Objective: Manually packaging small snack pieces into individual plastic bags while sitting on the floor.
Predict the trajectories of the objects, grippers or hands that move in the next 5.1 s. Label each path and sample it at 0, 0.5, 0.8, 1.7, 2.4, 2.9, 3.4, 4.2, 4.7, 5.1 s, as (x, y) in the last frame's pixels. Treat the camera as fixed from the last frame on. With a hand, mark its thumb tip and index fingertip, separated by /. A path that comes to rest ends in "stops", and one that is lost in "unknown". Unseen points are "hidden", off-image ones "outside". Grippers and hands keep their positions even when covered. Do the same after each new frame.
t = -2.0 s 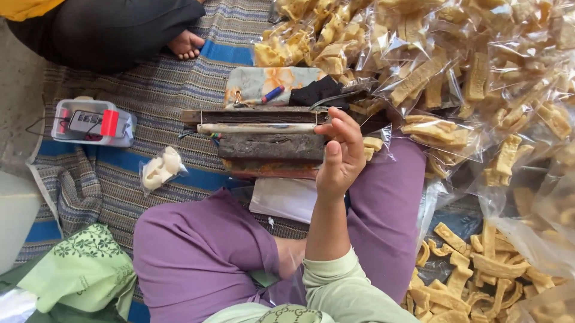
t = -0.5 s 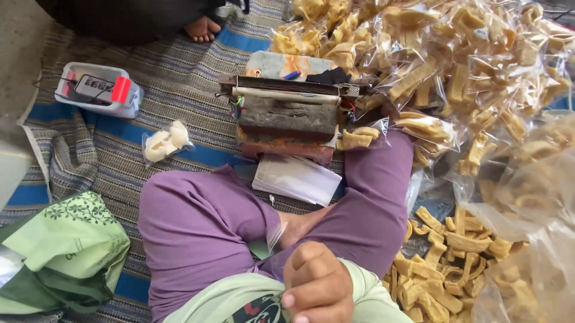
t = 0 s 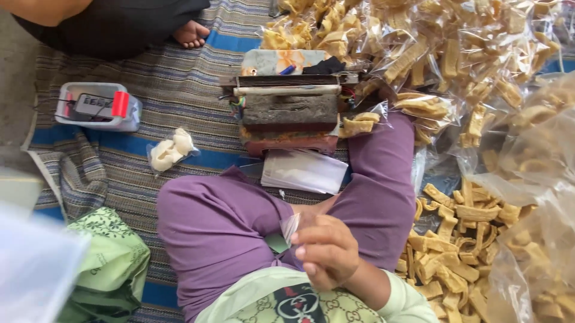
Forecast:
large pack of clear plastic bags: hidden hidden (152, 87) (182, 97) stops
small clear plastic bag: (295, 230) (281, 241) (279, 243) (281, 253) (288, 264) (272, 232) (253, 254) (250, 252) (264, 218) (270, 206)
bunch of yellow snack strips: hidden hidden hidden hidden hidden hidden (428, 260) (450, 256) (300, 258) (305, 248)
right hand: (303, 264)/(296, 254) (292, 229)/(292, 223) (293, 233)/(293, 228) (295, 260)/(296, 257) (267, 281)/(288, 254) (393, 241)/(407, 235) (404, 273)/(420, 266) (466, 274)/(473, 261) (298, 263)/(290, 246) (340, 250)/(336, 235)

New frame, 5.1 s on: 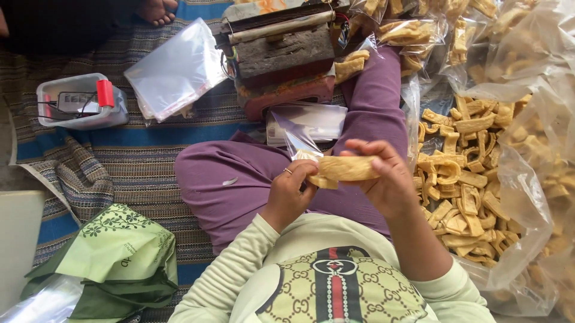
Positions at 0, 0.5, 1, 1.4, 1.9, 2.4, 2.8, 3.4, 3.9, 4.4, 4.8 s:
small clear plastic bag: (298, 144) (293, 154) (295, 164) (301, 164) (311, 164) (310, 179) (326, 182) (333, 168) (346, 171) (345, 175) (341, 192)
bunch of yellow snack strips: (343, 170) (320, 169) (317, 171) (316, 170) (319, 162) (320, 183) (321, 196) (328, 175) (329, 181) (330, 187) (334, 206)
curved yellow snack strip: hidden hidden hidden hidden hidden hidden hidden (461, 136) (361, 150) (354, 153) (338, 166)
left hand: (317, 179)/(317, 174) (318, 174)/(302, 148) (310, 181)/(306, 150) (308, 182)/(304, 149) (303, 169)/(310, 143) (314, 189)/(327, 161) (320, 212)/(327, 177) (324, 193)/(324, 147) (323, 197)/(331, 154) (330, 200)/(334, 161) (333, 197)/(336, 166)
right hand: (378, 160)/(370, 149) (336, 180)/(336, 161) (320, 182)/(324, 161) (319, 192)/(320, 158) (319, 180)/(329, 151) (318, 188)/(313, 182) (418, 138)/(417, 137) (468, 140)/(466, 131) (380, 151)/(377, 141) (374, 152)/(378, 146) (364, 165)/(362, 162)

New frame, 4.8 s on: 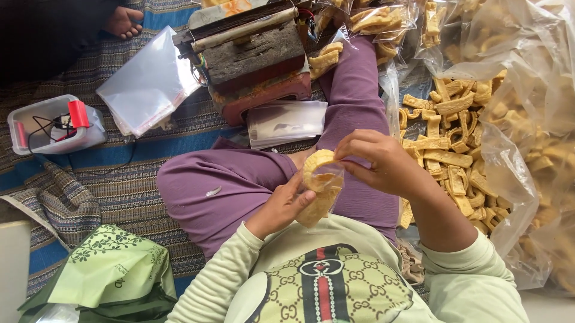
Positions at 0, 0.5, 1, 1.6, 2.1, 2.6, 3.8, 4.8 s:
small clear plastic bag: (322, 190) (323, 195) (315, 192) (308, 185) (299, 184) (301, 176) (275, 87) (274, 93)
bunch of yellow snack strips: (317, 205) (321, 211) (311, 207) (296, 209) (295, 200) (300, 184) (282, 103) (280, 110)
curved yellow snack strip: (314, 165) (310, 165) (312, 167) (304, 181) (301, 180) (303, 173) (271, 80) (269, 86)
left hand: (315, 196)/(316, 165) (308, 184)/(319, 169) (304, 167)/(323, 164) (308, 189)/(313, 160) (280, 181)/(289, 159) (288, 184)/(284, 181) (244, 63)/(244, 64) (240, 71)/(239, 70)
right hand: (340, 161)/(338, 159) (336, 170)/(326, 159) (328, 166)/(331, 164) (341, 129)/(339, 124) (332, 152)/(318, 155) (331, 166)/(330, 164) (288, 45)/(287, 43) (286, 52)/(287, 55)

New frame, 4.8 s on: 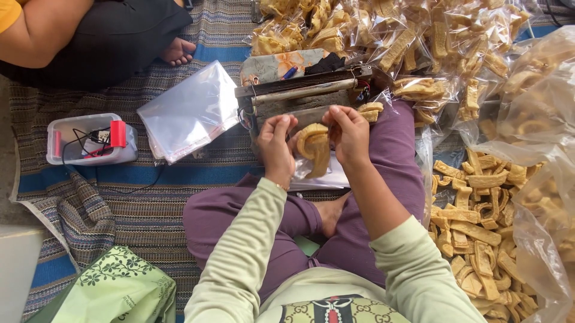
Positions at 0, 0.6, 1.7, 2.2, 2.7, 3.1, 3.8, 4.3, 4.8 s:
small clear plastic bag: (314, 144) (312, 196) hidden hidden hidden hidden hidden hidden hidden
bunch of yellow snack strips: (318, 161) (313, 212) hidden hidden hidden hidden hidden hidden hidden
curved yellow snack strip: (311, 136) (308, 191) hidden hidden hidden hidden hidden hidden hidden
small clear plastic bag: hidden hidden hidden hidden hidden hidden (326, 154) (331, 176) (346, 223)
bunch of yellow snack strips: hidden hidden hidden hidden hidden hidden hidden (469, 232) (481, 202)
left hand: (286, 118)/(285, 117) (273, 176)/(273, 176) (141, 24)/outside unknown
right hand: (334, 107)/(333, 109) (346, 195)/(339, 177) outside/(235, 318) outside outside (436, 205)/(433, 196) (470, 210)/(472, 204) (461, 219)/(468, 221) (471, 210)/(484, 208)

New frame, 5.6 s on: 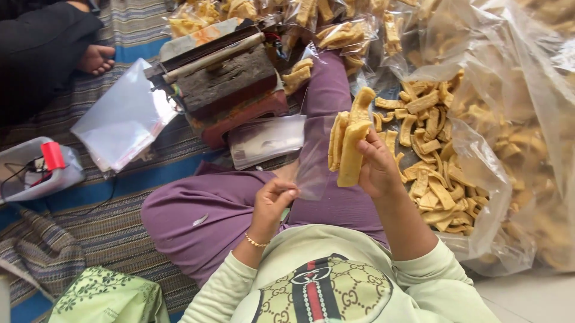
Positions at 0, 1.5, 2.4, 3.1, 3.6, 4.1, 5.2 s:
small clear plastic bag: (308, 178) (305, 208) (292, 197) (290, 192) (293, 184) (295, 197) (291, 208)
bunch of yellow snack strips: (350, 142) (313, 186) (290, 207) (289, 199) (285, 197) (288, 205) (285, 221)
curved yellow snack strip: hidden hidden hidden (391, 165) (401, 131) (318, 169) (302, 198)
left hand: (296, 192)/(296, 187) (292, 203)/(298, 201) (291, 220)/(288, 177) (291, 217)/(282, 180) (284, 219)/(279, 177) (285, 221)/(287, 185) (304, 198)/(301, 165)
right hand: (360, 142)/(356, 124) (322, 196)/(320, 159) (300, 193)/(304, 195) (385, 177)/(393, 159) (403, 137)/(418, 111) (330, 167)/(324, 136) (297, 173)/(302, 170)

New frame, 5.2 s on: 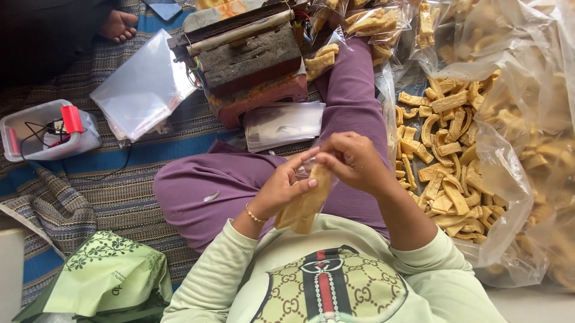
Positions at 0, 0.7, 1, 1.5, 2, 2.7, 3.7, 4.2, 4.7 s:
small clear plastic bag: (305, 196) (308, 182) (306, 180) (299, 178) (285, 145) (265, 85) (270, 115) (281, 152) (271, 156)
bunch of yellow snack strips: (298, 208) (304, 189) (304, 182) (297, 181) (284, 146) (271, 100) (271, 122) (280, 165) (282, 171)
curved yellow snack strip: (317, 187) (309, 177) (310, 178) (298, 176) (286, 141) (262, 79) (274, 119) (282, 147) (260, 147)
left hand: (319, 187)/(320, 153) (313, 192)/(311, 153) (285, 176)/(284, 171) (270, 167)/(267, 167) (261, 144)/(264, 142) (229, 55)/(230, 57) (258, 96)/(260, 94) (258, 125)/(261, 127) (259, 145)/(253, 113)
right hand: (315, 160)/(320, 157) (334, 160)/(327, 158) (336, 170)/(336, 166) (327, 161)/(329, 163) (309, 142)/(302, 141) (274, 39)/(275, 43) (264, 89)/(262, 84) (298, 116)/(296, 118) (290, 183)/(285, 167)

